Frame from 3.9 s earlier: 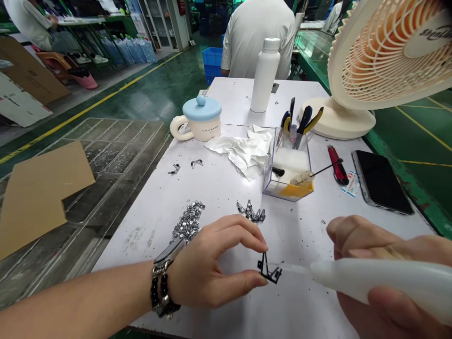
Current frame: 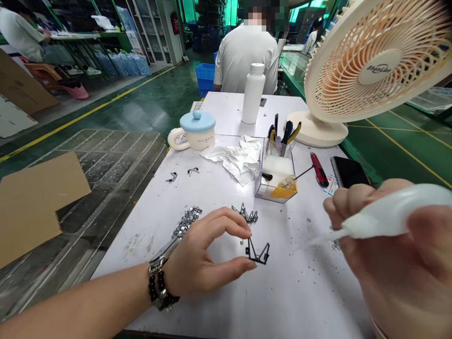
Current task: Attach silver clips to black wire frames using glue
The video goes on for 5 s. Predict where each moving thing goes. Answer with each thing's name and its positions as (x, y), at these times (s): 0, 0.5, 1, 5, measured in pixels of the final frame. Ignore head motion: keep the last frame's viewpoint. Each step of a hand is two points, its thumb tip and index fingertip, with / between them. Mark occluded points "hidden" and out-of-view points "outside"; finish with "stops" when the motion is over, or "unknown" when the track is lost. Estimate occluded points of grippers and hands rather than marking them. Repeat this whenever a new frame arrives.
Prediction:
white glue squeeze bottle: (395, 211) (351, 224) (350, 226) (308, 185)
right hand: (421, 208)/(381, 211) (348, 217)/(349, 229) (346, 220)/(346, 227) unknown

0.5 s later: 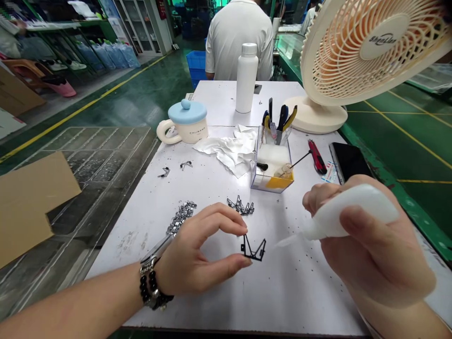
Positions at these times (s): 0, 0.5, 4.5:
white glue squeeze bottle: (350, 212) (349, 213) (305, 173)

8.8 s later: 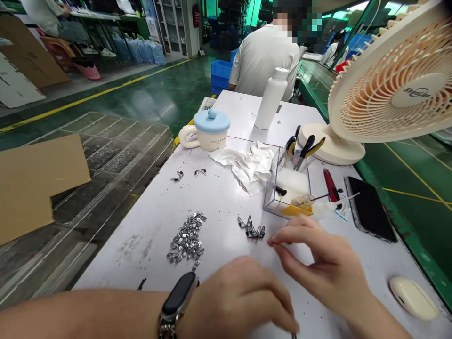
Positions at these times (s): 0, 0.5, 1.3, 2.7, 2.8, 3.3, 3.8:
black wire frame: hidden (274, 263) (266, 257) (264, 256) (263, 257) (271, 260) (268, 260)
left hand: outside/(294, 325) (268, 263)/(271, 258) (263, 256)/(262, 251) (259, 257)/(259, 250) (259, 260)/(258, 252) (272, 271)/(259, 251) (273, 270)/(260, 253)
right hand: (281, 246)/(274, 245) (292, 252)/(286, 250) (272, 249)/(269, 251) (271, 251)/(268, 254) (268, 251)/(267, 254) (286, 249)/(283, 247) (285, 254)/(271, 258)

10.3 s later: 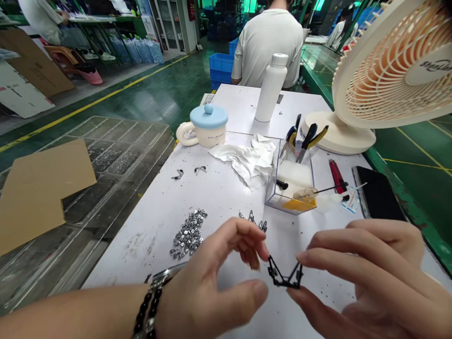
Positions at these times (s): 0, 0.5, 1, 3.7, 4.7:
black wire frame: (285, 274) (278, 270) (276, 274) (274, 268) (271, 258)
left hand: (266, 288)/(266, 244) (275, 276)/(267, 268) (276, 281)/(264, 273) (271, 274)/(264, 267) (274, 276)/(260, 247)
right hand: (297, 274)/(307, 263) (288, 263)/(296, 259) (285, 274)/(290, 263) (287, 271)/(289, 256) (277, 265)/(281, 249)

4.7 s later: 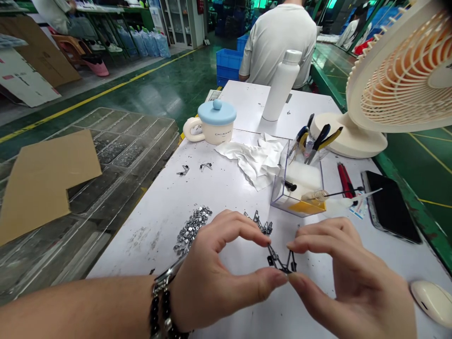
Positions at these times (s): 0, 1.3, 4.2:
black wire frame: (282, 261) (280, 280) (286, 283)
thin black pick tool: (342, 192) (342, 192) (340, 251)
left hand: (285, 280)/(270, 248) (279, 289)/(271, 265) (287, 294)/(271, 273)
right hand: (288, 268)/(293, 252) (290, 268)/(285, 272) (362, 225)/(386, 209)

